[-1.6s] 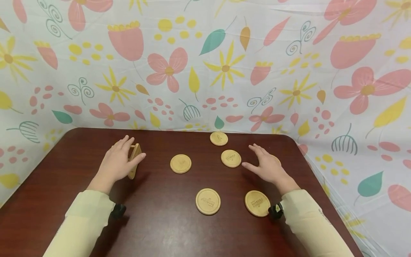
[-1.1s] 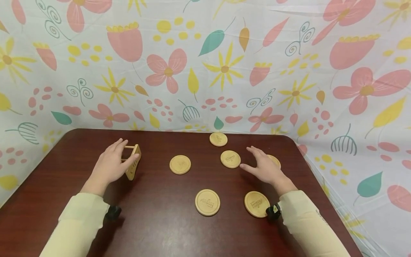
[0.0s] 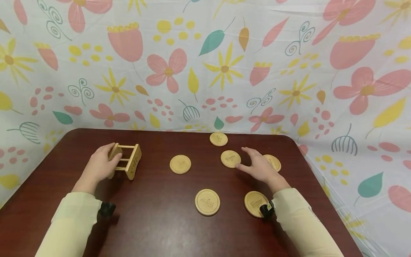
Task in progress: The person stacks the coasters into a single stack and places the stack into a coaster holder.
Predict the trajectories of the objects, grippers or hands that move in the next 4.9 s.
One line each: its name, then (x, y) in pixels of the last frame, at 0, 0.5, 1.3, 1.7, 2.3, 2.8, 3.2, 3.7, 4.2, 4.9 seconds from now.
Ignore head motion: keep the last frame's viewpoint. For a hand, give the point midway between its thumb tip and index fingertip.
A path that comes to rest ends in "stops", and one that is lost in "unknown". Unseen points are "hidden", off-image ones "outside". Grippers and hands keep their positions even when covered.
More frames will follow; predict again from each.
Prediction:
right hand: (245, 156) (243, 156) (241, 157) (239, 157) (238, 157) (236, 157) (237, 157) (237, 157) (238, 158) (237, 161)

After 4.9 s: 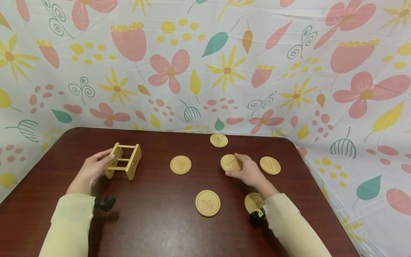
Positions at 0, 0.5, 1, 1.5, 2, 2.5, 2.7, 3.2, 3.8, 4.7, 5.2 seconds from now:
round wooden coaster: (231, 163) (229, 165) (226, 168) (224, 172) (220, 178) (217, 180) (217, 182) (216, 184) (212, 188) (209, 197) (208, 200)
right hand: (237, 163) (235, 165) (232, 168) (229, 171) (226, 176) (224, 179) (223, 180) (223, 183) (219, 188) (215, 197) (214, 200)

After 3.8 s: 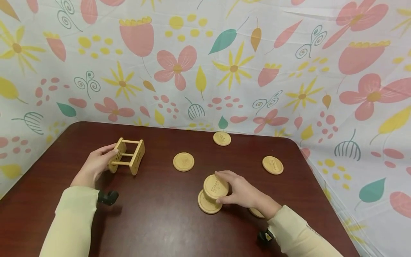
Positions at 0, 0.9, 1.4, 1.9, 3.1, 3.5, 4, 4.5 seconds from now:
round wooden coaster: (216, 186) (212, 195) (212, 197) (211, 198) (209, 192) (207, 189) stops
round wooden coaster: (210, 201) (210, 201) (210, 201) (210, 201) (208, 195) (206, 192) stops
right hand: (222, 186) (218, 195) (217, 198) (215, 197) (213, 192) (211, 190) stops

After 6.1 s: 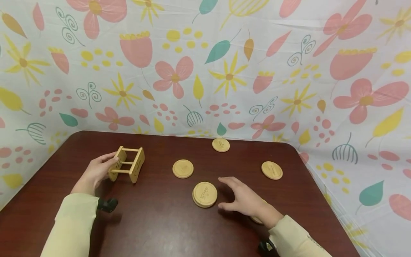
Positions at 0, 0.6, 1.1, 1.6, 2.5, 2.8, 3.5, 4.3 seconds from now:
round wooden coaster: (259, 211) (259, 211) (259, 211) (259, 211) (259, 211) (259, 209) (259, 208) (254, 199)
right hand: (225, 191) (236, 189) (247, 190) (255, 195) (261, 206) (262, 209) (262, 209) (259, 198)

